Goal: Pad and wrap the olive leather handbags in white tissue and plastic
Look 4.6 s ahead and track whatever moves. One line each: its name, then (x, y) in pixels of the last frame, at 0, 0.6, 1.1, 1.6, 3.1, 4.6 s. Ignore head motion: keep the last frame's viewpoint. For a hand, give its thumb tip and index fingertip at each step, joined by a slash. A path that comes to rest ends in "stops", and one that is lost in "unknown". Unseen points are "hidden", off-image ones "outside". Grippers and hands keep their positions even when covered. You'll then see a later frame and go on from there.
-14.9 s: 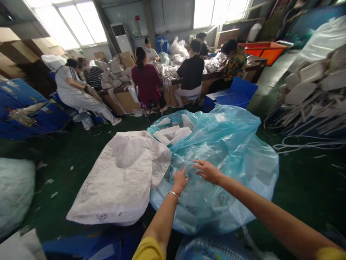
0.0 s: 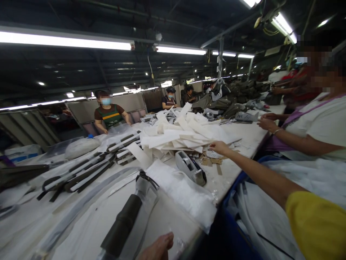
right hand: (209, 145)/(210, 146) (206, 145)/(208, 145) (194, 134)/(193, 133) (159, 167)/(152, 163) outside/(107, 245) outside

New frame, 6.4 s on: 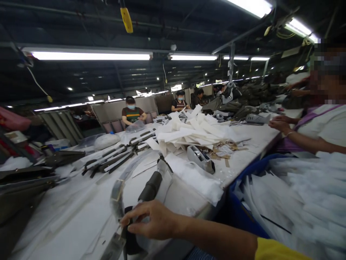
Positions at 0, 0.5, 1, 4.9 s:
right hand: (128, 230)/(119, 223) (150, 211)/(144, 212) (181, 171)/(178, 164) (224, 138)/(222, 138)

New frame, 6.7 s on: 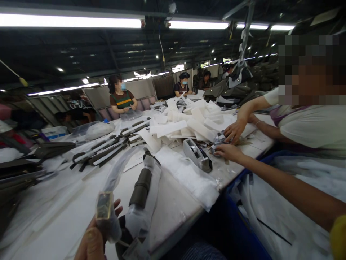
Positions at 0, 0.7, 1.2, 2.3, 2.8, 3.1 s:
olive leather handbag with wrapped handle: (139, 199) (128, 206) (125, 222) (145, 199) hidden hidden
coiled strap in plastic wrap: (216, 147) (171, 168) (124, 180) (127, 178) hidden hidden
left hand: (101, 204)/(111, 196) (82, 195)/(113, 191) (109, 184)/(115, 183) (115, 175)/(121, 174) unknown
right hand: (214, 151)/(216, 151) (175, 179)/(171, 173) (122, 198)/(119, 192) (200, 144)/(197, 144) (208, 145)/(204, 148) (209, 143)/(208, 145)

